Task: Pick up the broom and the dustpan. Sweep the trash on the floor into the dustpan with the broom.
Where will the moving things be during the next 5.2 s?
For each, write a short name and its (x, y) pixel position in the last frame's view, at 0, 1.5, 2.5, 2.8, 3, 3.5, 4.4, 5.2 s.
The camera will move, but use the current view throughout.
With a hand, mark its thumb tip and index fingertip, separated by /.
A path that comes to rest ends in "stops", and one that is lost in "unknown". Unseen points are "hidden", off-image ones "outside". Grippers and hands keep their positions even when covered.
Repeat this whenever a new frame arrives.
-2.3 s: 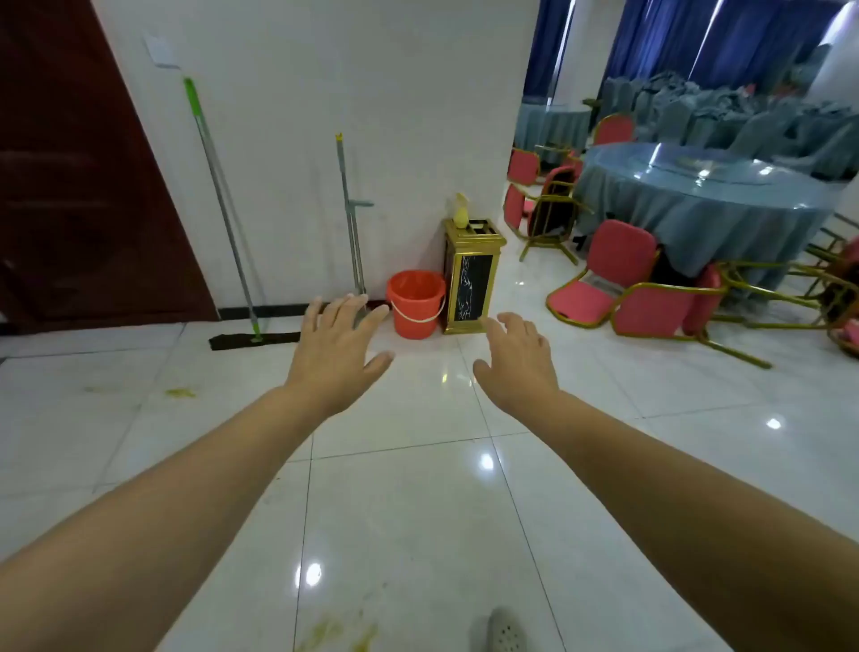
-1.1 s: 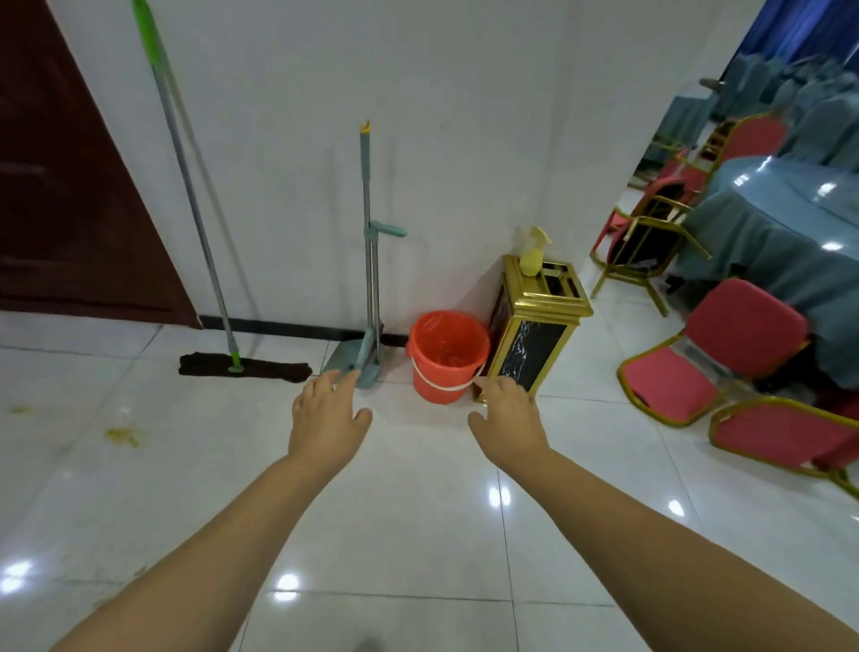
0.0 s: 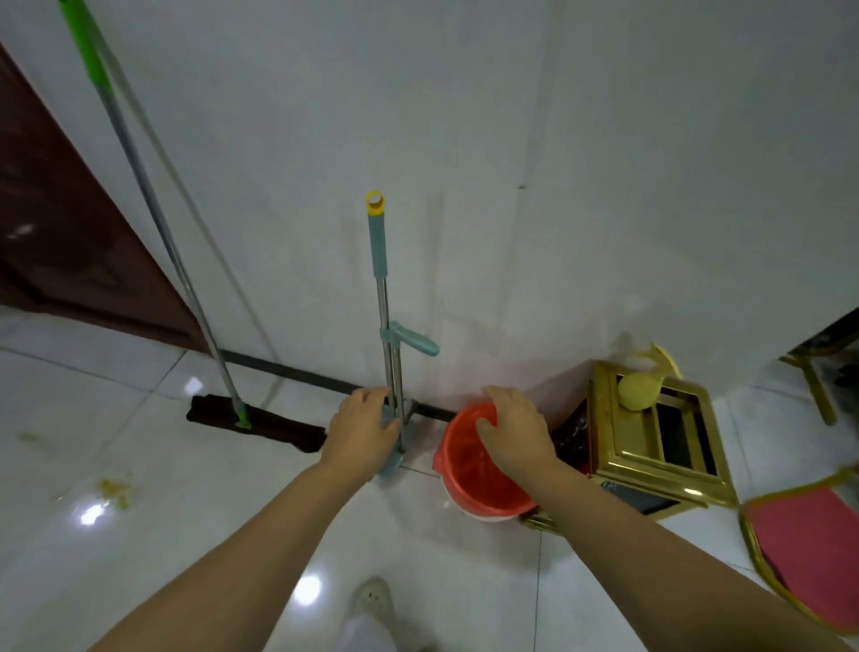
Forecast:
teal broom with yellow-tipped handle: (385, 323) (337, 360) (199, 521) outside outside outside outside outside
teal long-handled dustpan: (392, 444) (405, 358) (202, 615) outside outside outside outside outside
left hand: (394, 415)/(386, 386) (372, 341)/(385, 348) (218, 567)/(255, 570) outside outside outside unknown
right hand: (483, 417)/(485, 385) (446, 324)/(436, 311) (146, 537)/(190, 546) outside outside outside outside outside

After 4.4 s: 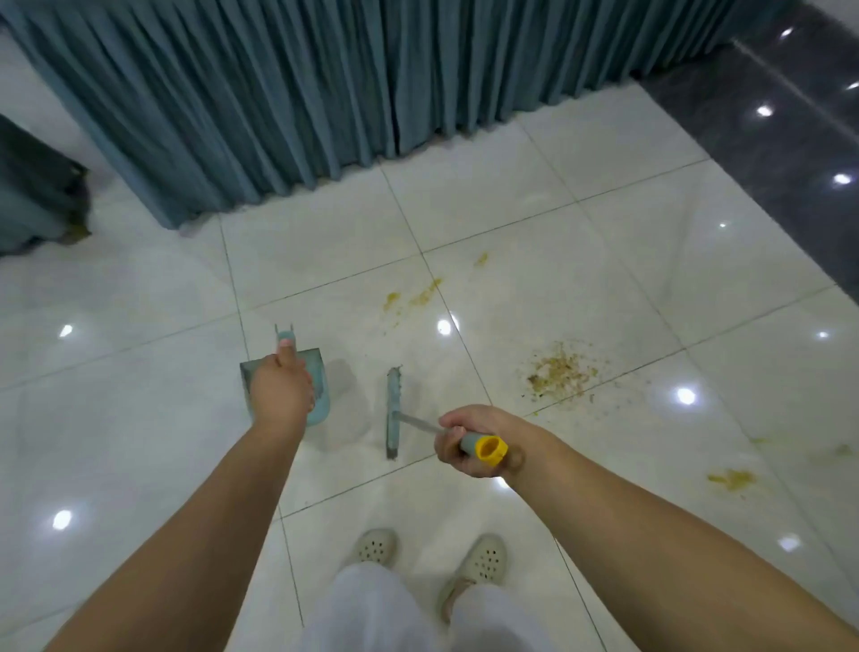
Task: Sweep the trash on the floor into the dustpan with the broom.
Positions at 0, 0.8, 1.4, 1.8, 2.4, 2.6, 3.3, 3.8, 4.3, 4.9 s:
teal broom with yellow-tipped handle: (427, 426) (519, 390) (578, 402) (527, 454) (573, 431) (559, 449) (722, 436) (734, 388) (737, 353) (739, 372)
teal long-handled dustpan: (295, 376) (366, 381) (443, 356) (432, 353) (444, 369) (461, 370) (605, 393) (637, 377) (626, 313) (645, 271)
left hand: (284, 340)/(307, 367) (342, 369)/(369, 396) (410, 343)/(429, 368) (409, 335)/(426, 363) (430, 351)/(442, 381) (446, 348)/(458, 381) (588, 388)/(603, 418) (614, 374)/(630, 400) (613, 278)/(615, 311) (656, 246)/(640, 273)
right hand: (440, 428)/(437, 432) (548, 390)/(548, 389) (614, 421)/(612, 419) (556, 474)/(554, 475) (596, 461)/(590, 461) (595, 482)/(589, 484) (752, 447)/(765, 458) (761, 391)/(766, 398) (778, 368)/(774, 374) (763, 401)/(756, 401)

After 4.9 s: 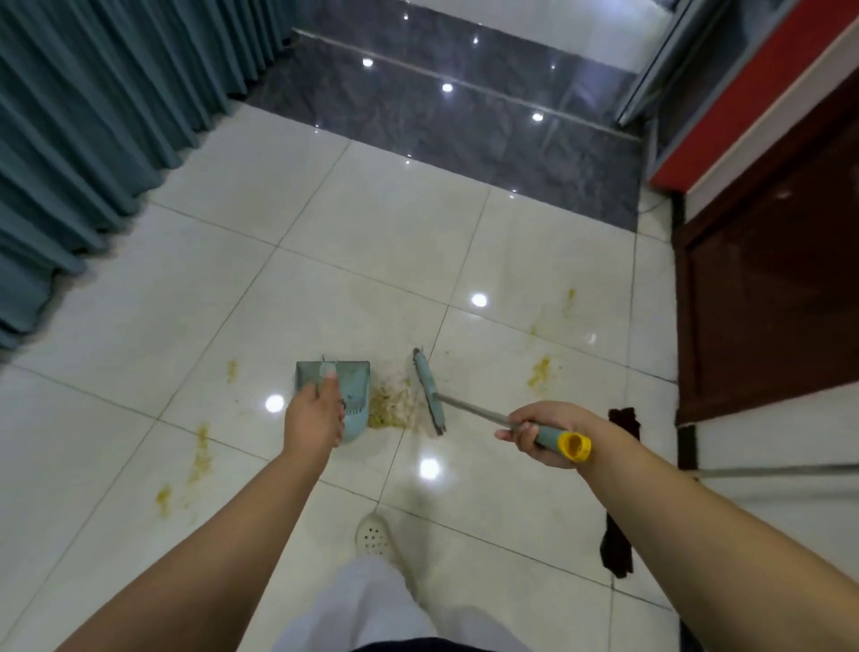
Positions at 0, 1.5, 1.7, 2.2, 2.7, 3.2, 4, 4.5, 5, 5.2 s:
teal broom with yellow-tipped handle: (478, 410) (421, 400) (394, 372) (456, 390) (518, 409) (428, 363) (459, 322) (399, 306) (438, 298) (479, 298)
teal long-handled dustpan: (340, 394) (361, 299) (359, 276) (378, 270) (421, 293) (406, 276) (377, 238) (368, 226) (364, 205) (386, 201)
left hand: (329, 364)/(337, 399) (358, 272)/(351, 296) (361, 256)/(351, 277) (393, 267)/(381, 292) (408, 279)/(404, 300) (406, 274)/(402, 294) (368, 254)/(364, 275) (359, 237)/(355, 258) (366, 213)/(366, 237) (390, 203)/(392, 226)
right hand: (508, 424)/(505, 428) (404, 410)/(405, 405) (383, 385)/(382, 383) (451, 400)/(450, 397) (513, 415)/(512, 413) (409, 379)/(409, 382) (458, 330)/(456, 325) (388, 319)/(388, 322) (435, 317)/(436, 316) (479, 313)/(479, 312)

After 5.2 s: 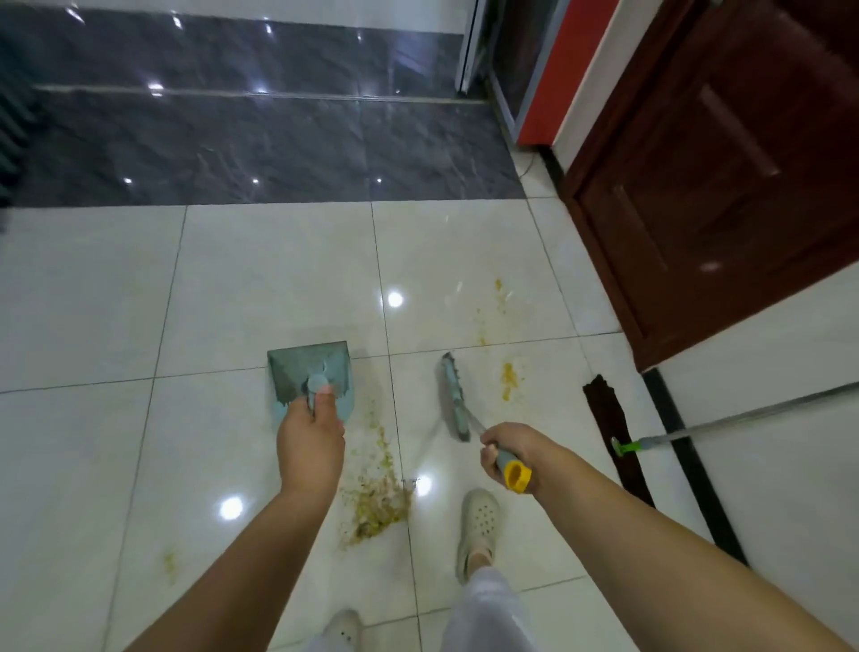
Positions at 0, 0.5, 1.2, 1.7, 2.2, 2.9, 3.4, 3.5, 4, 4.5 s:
teal broom with yellow-tipped handle: (475, 425) (493, 335) (429, 409) (413, 376) (462, 254) (418, 256) (404, 274) (397, 260) (383, 209) (376, 275)
teal long-handled dustpan: (311, 378) (391, 324) (327, 390) (301, 402) (346, 310) (337, 269) (303, 270) (299, 267) (291, 276) (281, 318)
left hand: (319, 380)/(335, 405) (376, 344)/(395, 366) (313, 391)/(338, 415) (280, 396)/(310, 426) (317, 305)/(342, 337) (313, 262)/(339, 285) (274, 255)/(302, 290) (270, 253)/(299, 285) (259, 286)/(290, 300) (243, 319)/(273, 339)
right hand: (484, 443)/(486, 447) (499, 348)/(500, 347) (444, 431)/(447, 430) (428, 397)/(427, 396) (470, 267)/(471, 270) (437, 275)/(435, 276) (427, 282)/(431, 279) (424, 270)/(428, 266) (397, 217)/(396, 218) (407, 287)/(402, 289)

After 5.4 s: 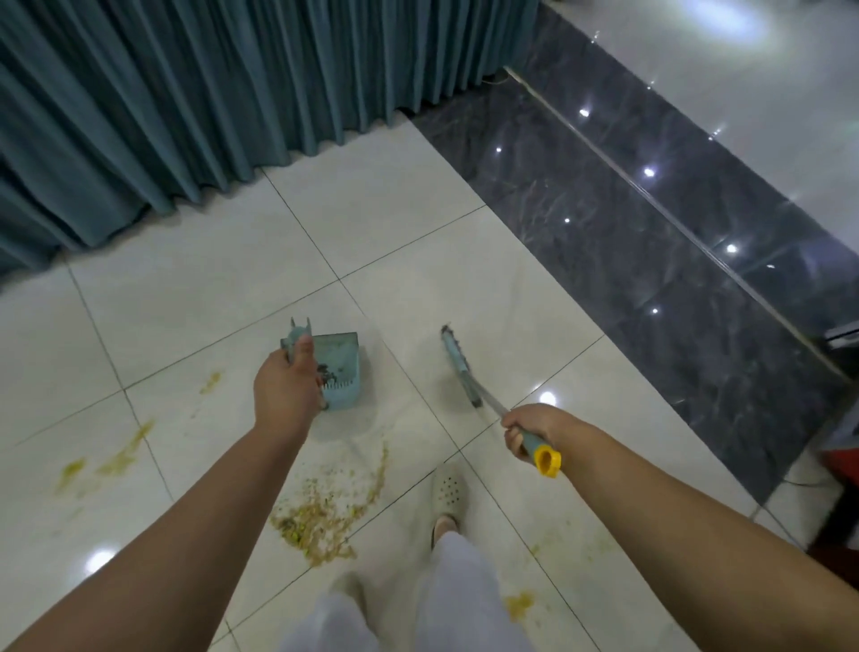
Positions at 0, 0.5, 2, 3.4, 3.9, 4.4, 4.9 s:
teal broom with yellow-tipped handle: (490, 399) (538, 291) (372, 303) (347, 434) (342, 446) (400, 521) (439, 514)
teal long-handled dustpan: (327, 368) (388, 285) (217, 371) (120, 479) (139, 505) (170, 547) (170, 578)
pile of yellowish food scraps: (319, 523) (319, 523) (319, 523) (319, 523) (319, 523) (294, 605) (316, 518)
left hand: (300, 327)/(313, 366) (346, 264)/(363, 295) (174, 379)/(211, 399) (65, 473)/(110, 497) (99, 511)/(139, 531) (118, 549)/(166, 565) (99, 582)/(146, 597)
right hand: (505, 431)/(506, 429) (544, 305)/(547, 302) (388, 313)/(394, 316) (365, 456)/(369, 465) (360, 473)/(363, 470) (446, 535)/(445, 541) (464, 538)/(472, 547)

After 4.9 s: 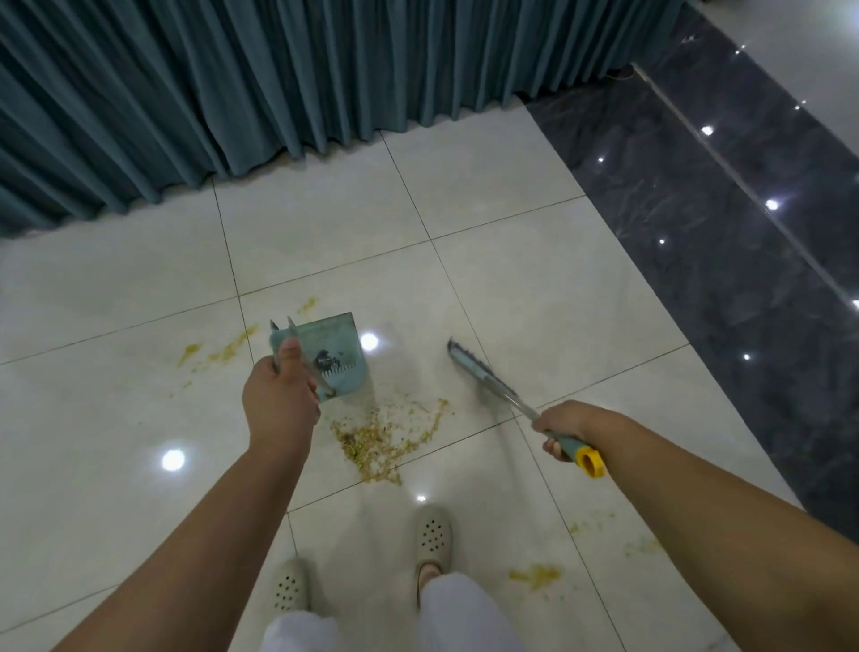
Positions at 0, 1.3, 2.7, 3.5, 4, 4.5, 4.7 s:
teal broom with yellow-tipped handle: (518, 405) (340, 557) (225, 534) (227, 377) (193, 405) (210, 435) (227, 415)
teal long-handled dustpan: (323, 356) (58, 478) (34, 518) outside outside outside outside
pile of yellowish food scraps: (376, 442) (376, 442) (266, 468) (248, 429) (248, 429) (179, 427) (152, 424)
left hand: (284, 335)/(304, 366) (37, 432)/(63, 472) outside/(19, 520) outside outside outside outside
right hand: (536, 430)/(544, 437) (350, 603)/(349, 622) (220, 557)/(222, 550) (239, 391)/(234, 402) (208, 442)/(227, 438) (227, 482)/(245, 478) (243, 461)/(246, 467)

